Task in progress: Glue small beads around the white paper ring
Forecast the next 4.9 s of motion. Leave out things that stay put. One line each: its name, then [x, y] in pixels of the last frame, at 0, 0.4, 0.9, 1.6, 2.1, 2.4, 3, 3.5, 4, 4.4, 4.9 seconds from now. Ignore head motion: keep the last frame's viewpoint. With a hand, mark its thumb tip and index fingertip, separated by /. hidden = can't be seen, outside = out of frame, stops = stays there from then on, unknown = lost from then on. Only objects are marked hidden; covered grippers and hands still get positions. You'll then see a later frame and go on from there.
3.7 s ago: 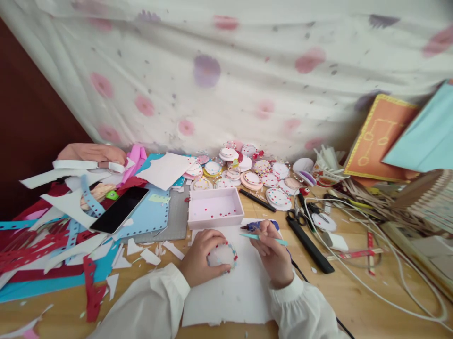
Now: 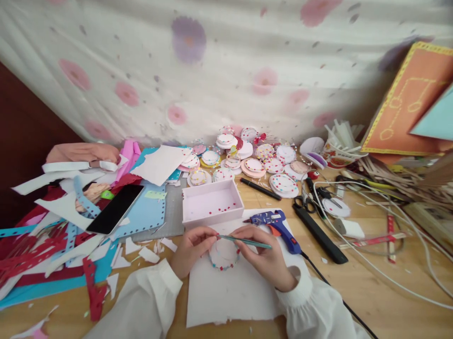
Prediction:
teal tweezers: [246, 241] [248, 243] [249, 241] [228, 261] [220, 247] [219, 247] [197, 262] [196, 264] stops
blue hot glue gun: [275, 222] [275, 222] [275, 222] [275, 222] [275, 222] [275, 222] [274, 221] [274, 218] [263, 225] stops
small red bead: [219, 236] [218, 238] [220, 237] [206, 228] [202, 225] [204, 224] [215, 231] [216, 234] stops
left hand: [219, 239]/[217, 237] [218, 239]/[216, 239] [221, 240]/[219, 239] [213, 232]/[213, 246] [208, 229]/[214, 235] [213, 233]/[209, 249] [212, 240]/[204, 254] [213, 243]/[204, 258] stops
right hand: [237, 241]/[235, 239] [240, 243]/[237, 241] [239, 240]/[237, 238] [226, 257]/[213, 246] [227, 257]/[222, 259] [226, 259]/[223, 265] [268, 237]/[286, 224] [265, 232]/[283, 233] [257, 237]/[272, 241] [258, 237]/[272, 243] [258, 238]/[272, 245]

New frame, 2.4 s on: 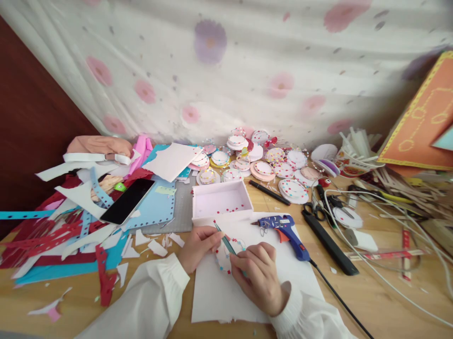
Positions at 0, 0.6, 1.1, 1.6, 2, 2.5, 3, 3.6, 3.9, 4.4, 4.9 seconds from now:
teal tweezers: [228, 245] [206, 257] [205, 260] [205, 262] [205, 261] [206, 261] [206, 262] [207, 260] [206, 257] [203, 263] [211, 265]
blue hot glue gun: [284, 226] [283, 225] [285, 221] [273, 227] [272, 227] [270, 228] [278, 229] [286, 221] stops
small red bead: [214, 221] [225, 229] [225, 233] [227, 234] [227, 234] [227, 235] [228, 234] [223, 231] [219, 226] [221, 229] [232, 231]
left hand: [223, 231]/[218, 247] [221, 238]/[212, 251] [223, 241]/[212, 255] [224, 242]/[213, 256] [224, 243]/[212, 257] [224, 243]/[212, 256] [224, 243]/[213, 257] [221, 240]/[217, 256] [219, 235]/[214, 250] [221, 236]/[206, 247] [222, 233]/[208, 247]
right hand: [235, 258]/[232, 263] [276, 240]/[295, 229] [275, 235]/[294, 237] [266, 239]/[281, 244] [266, 240]/[281, 247] [267, 240]/[281, 248] [271, 239]/[286, 248] [284, 233]/[295, 235] [227, 269]/[225, 271] [211, 254]/[211, 261] [211, 251]/[210, 261]

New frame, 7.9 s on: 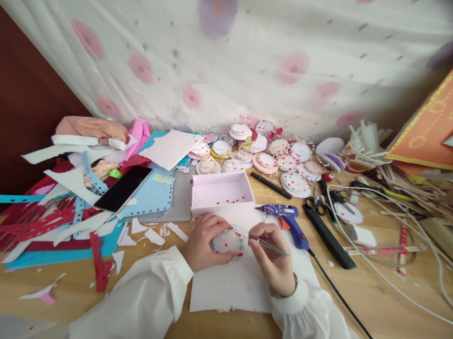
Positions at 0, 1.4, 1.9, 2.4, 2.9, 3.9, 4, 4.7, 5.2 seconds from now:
teal tweezers: [263, 243] [252, 250] [255, 255] [253, 254] [253, 254] [276, 233] [274, 233] [280, 226] [251, 200]
left hand: [236, 254]/[234, 231] [236, 254]/[234, 232] [236, 255]/[234, 233] [234, 254]/[234, 233] [234, 252]/[235, 232] [229, 252]/[221, 216] [229, 253]/[222, 219] stops
right hand: [253, 240]/[256, 238] [245, 251]/[246, 253] [247, 253]/[247, 256] [246, 254]/[245, 256] [246, 254]/[245, 255] [270, 230]/[272, 229] [268, 230]/[271, 228] [264, 222]/[266, 218] [248, 200]/[241, 197]

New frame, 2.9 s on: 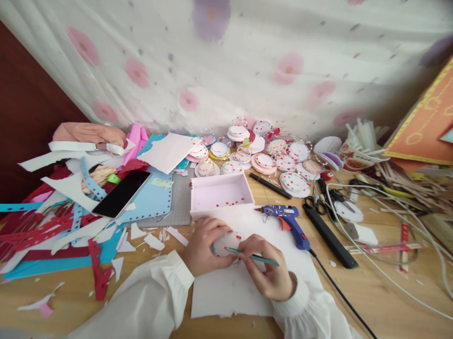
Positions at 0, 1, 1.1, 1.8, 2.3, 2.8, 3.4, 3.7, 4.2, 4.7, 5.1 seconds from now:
teal tweezers: [253, 257] [276, 235] [274, 234] [280, 227] [251, 202] [265, 198] [256, 202] [253, 202] [245, 200] [219, 210] [235, 204]
left hand: [235, 255]/[235, 234] [230, 255]/[221, 218] [230, 256]/[222, 221] [235, 264]/[221, 222] stops
right hand: [247, 256]/[246, 258] [270, 231]/[273, 231] [268, 231]/[272, 230] [264, 223]/[266, 220] [247, 202]/[241, 199] [260, 197]/[254, 198] [253, 201]/[245, 206] [254, 203]/[245, 207] [246, 201]/[239, 203] [219, 212]/[210, 210] [235, 205]/[226, 205]

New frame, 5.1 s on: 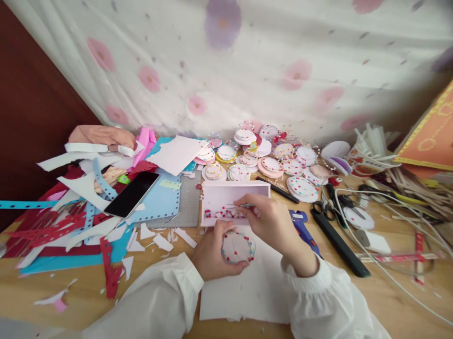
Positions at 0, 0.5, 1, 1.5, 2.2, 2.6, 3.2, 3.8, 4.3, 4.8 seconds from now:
teal tweezers: [244, 206] [222, 215] [222, 215] [244, 204] [269, 230] [262, 233] [265, 234] [246, 233] [212, 249] [216, 257]
beaded white paper ring: [238, 248] [232, 248] [232, 249] [231, 248] [246, 252] stops
left hand: [244, 264]/[233, 226] [239, 260]/[230, 235] [238, 260]/[230, 235] [237, 257]/[235, 224] [229, 234]/[235, 233] [229, 231]/[232, 235] [229, 230]/[233, 237] [230, 233]/[236, 243] [221, 228]/[216, 244] [228, 237]/[219, 252]
right hand: [244, 208]/[235, 208] [225, 214]/[216, 216] [223, 212]/[216, 215] [242, 204]/[239, 204] [268, 230]/[267, 228] [262, 234]/[258, 232] [263, 233]/[262, 231] [263, 247]/[252, 246] [276, 244]/[275, 237] [292, 231]/[307, 228]

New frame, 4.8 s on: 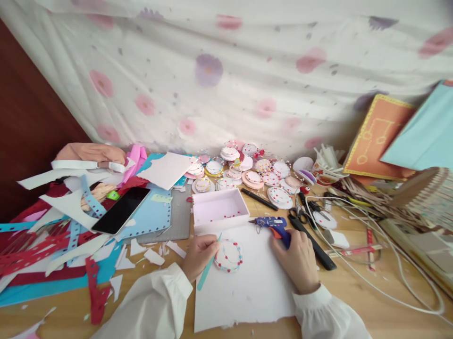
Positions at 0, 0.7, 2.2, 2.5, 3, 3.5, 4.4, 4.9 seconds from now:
teal tweezers: [209, 265] [210, 266] [210, 268] [210, 269] [210, 268] [210, 269] [214, 274] [268, 242]
blue hot glue gun: [277, 225] [265, 223] [261, 226] [261, 226] [279, 223] [282, 229] stops
left hand: [219, 244]/[212, 259] [221, 248]/[211, 261] [220, 250]/[210, 261] [220, 250]/[209, 260] [219, 250]/[211, 262] [219, 251]/[212, 263] [221, 248]/[211, 262] [222, 246]/[222, 253]
right hand: [274, 236]/[287, 232] [260, 235]/[271, 230] [260, 238]/[269, 233] [260, 238]/[268, 234] [273, 235]/[286, 229] [281, 241]/[293, 234] [217, 267]/[207, 267] [258, 240]/[260, 241]

